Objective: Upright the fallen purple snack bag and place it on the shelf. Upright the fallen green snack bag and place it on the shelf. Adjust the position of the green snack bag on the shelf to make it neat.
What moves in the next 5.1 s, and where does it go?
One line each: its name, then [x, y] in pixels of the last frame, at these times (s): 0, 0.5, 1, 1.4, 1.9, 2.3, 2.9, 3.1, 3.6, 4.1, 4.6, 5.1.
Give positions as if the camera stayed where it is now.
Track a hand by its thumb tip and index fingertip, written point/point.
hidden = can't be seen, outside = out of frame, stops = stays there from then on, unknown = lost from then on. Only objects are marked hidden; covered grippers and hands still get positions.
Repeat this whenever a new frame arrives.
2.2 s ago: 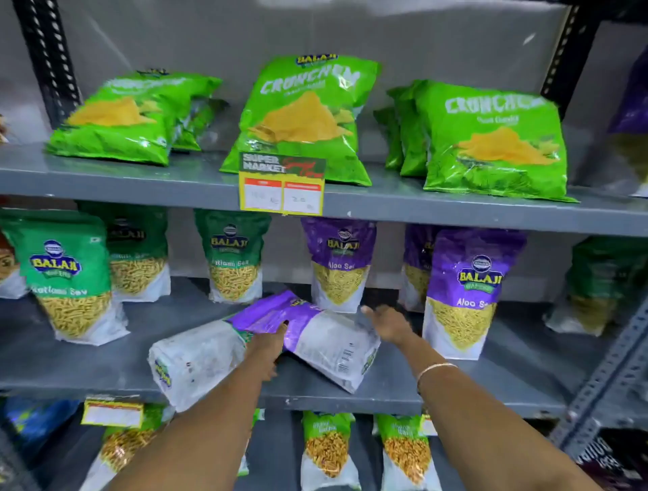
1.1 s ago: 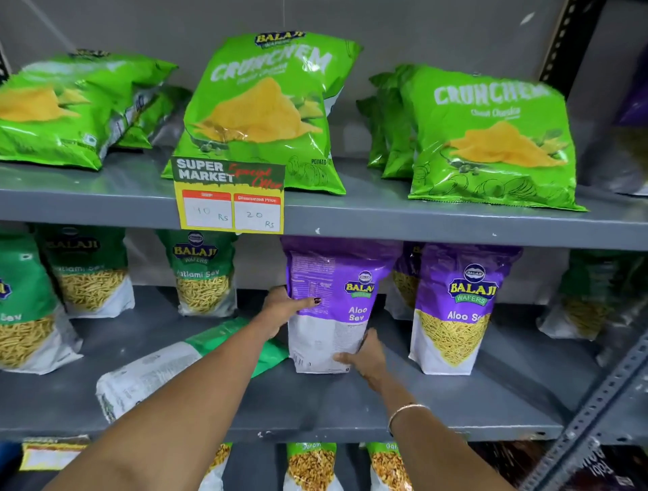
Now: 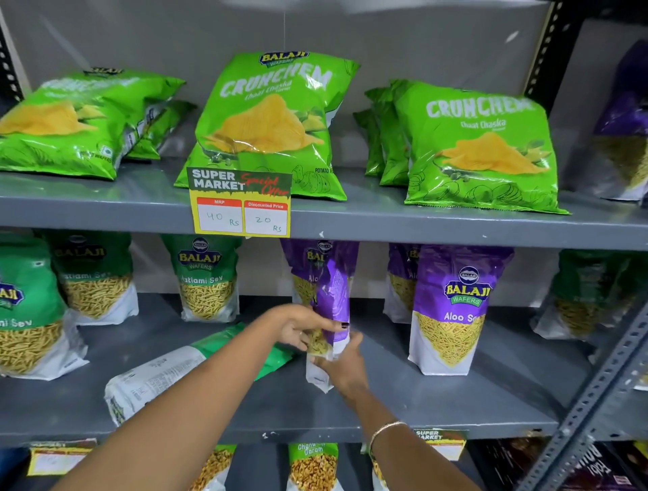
green Balaji Ratlami Sev bag: [187, 371] [187, 371] [187, 371] [200, 382] [196, 350] [174, 308] [184, 314] [182, 317] [191, 312] [183, 307] stops
left hand: [343, 330]/[335, 326] [313, 328]/[310, 305] [310, 329]/[300, 314] [191, 343]/[186, 346] [145, 376]/[144, 365] [153, 355]/[147, 333] [157, 351]/[167, 334] [152, 340]/[154, 330] [162, 351]/[164, 319] [167, 346]/[157, 329] [11, 362]/[1, 360] outside
right hand: [309, 357]/[341, 340] [347, 358]/[358, 329] [350, 349]/[350, 338] [270, 373]/[268, 390] [218, 328]/[222, 327] [193, 329]/[213, 310] [144, 382]/[187, 354] [144, 379]/[187, 353] [198, 368]/[221, 335] [186, 362]/[201, 337] [58, 381]/[90, 382] [3, 373]/[59, 335]

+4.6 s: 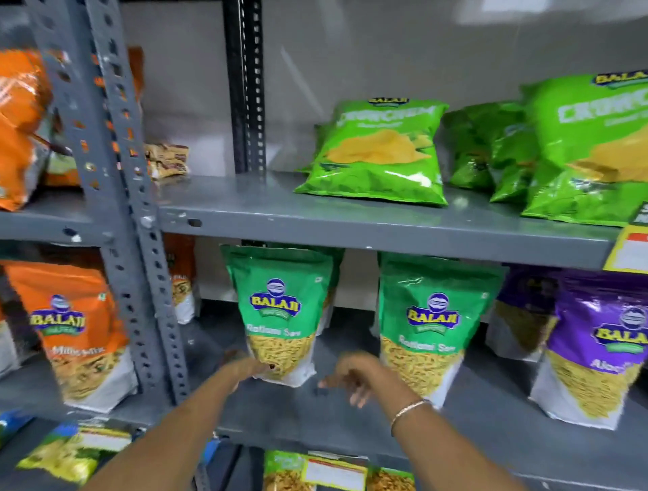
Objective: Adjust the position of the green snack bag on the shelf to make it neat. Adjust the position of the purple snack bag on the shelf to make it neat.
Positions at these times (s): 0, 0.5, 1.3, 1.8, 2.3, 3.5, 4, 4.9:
purple Balaji Aloo Sev bag: [602, 351] [602, 351] [602, 351] [602, 351] [602, 351] [602, 351] [602, 351] [623, 360]
green Balaji Ratlami Sev bag: [430, 327] [430, 327] [430, 327] [430, 327] [423, 329] [441, 364] [426, 364] [426, 364]
green Balaji Ratlami Sev bag: [277, 313] [281, 320] [274, 346] [256, 354] stops
left hand: [273, 368]/[252, 363] [262, 381]/[251, 358] [249, 417]/[240, 383] [262, 445]/[235, 465] [402, 386]/[372, 353] [413, 440]/[392, 411] [501, 481]/outside [622, 425]/[577, 403]
right hand: [323, 393]/[342, 396] [279, 380]/[305, 346] [268, 413]/[301, 373] [354, 410]/[386, 394] [434, 393]/[450, 366] [452, 438]/[464, 398] [572, 435]/[609, 420] [626, 431]/[608, 403]

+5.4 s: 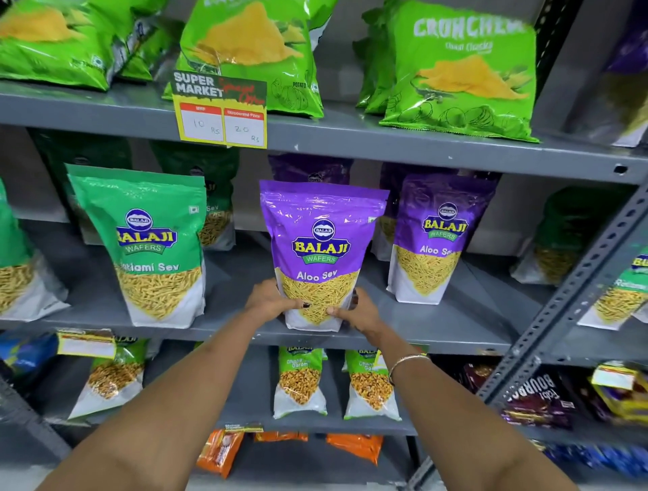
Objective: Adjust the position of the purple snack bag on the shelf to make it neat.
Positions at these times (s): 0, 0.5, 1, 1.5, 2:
purple Balaji Aloo Sev bag: [435, 238] [435, 238] [435, 238] [432, 242] [453, 259]
left hand: [306, 304]/[292, 292] [309, 308]/[292, 293] [366, 328]/[347, 333] [426, 278]/[394, 270] [436, 302]/[413, 288]
right hand: [327, 310]/[343, 295] [327, 315]/[342, 298] [404, 300]/[434, 287] [431, 283]/[434, 274] [451, 308]/[456, 291]

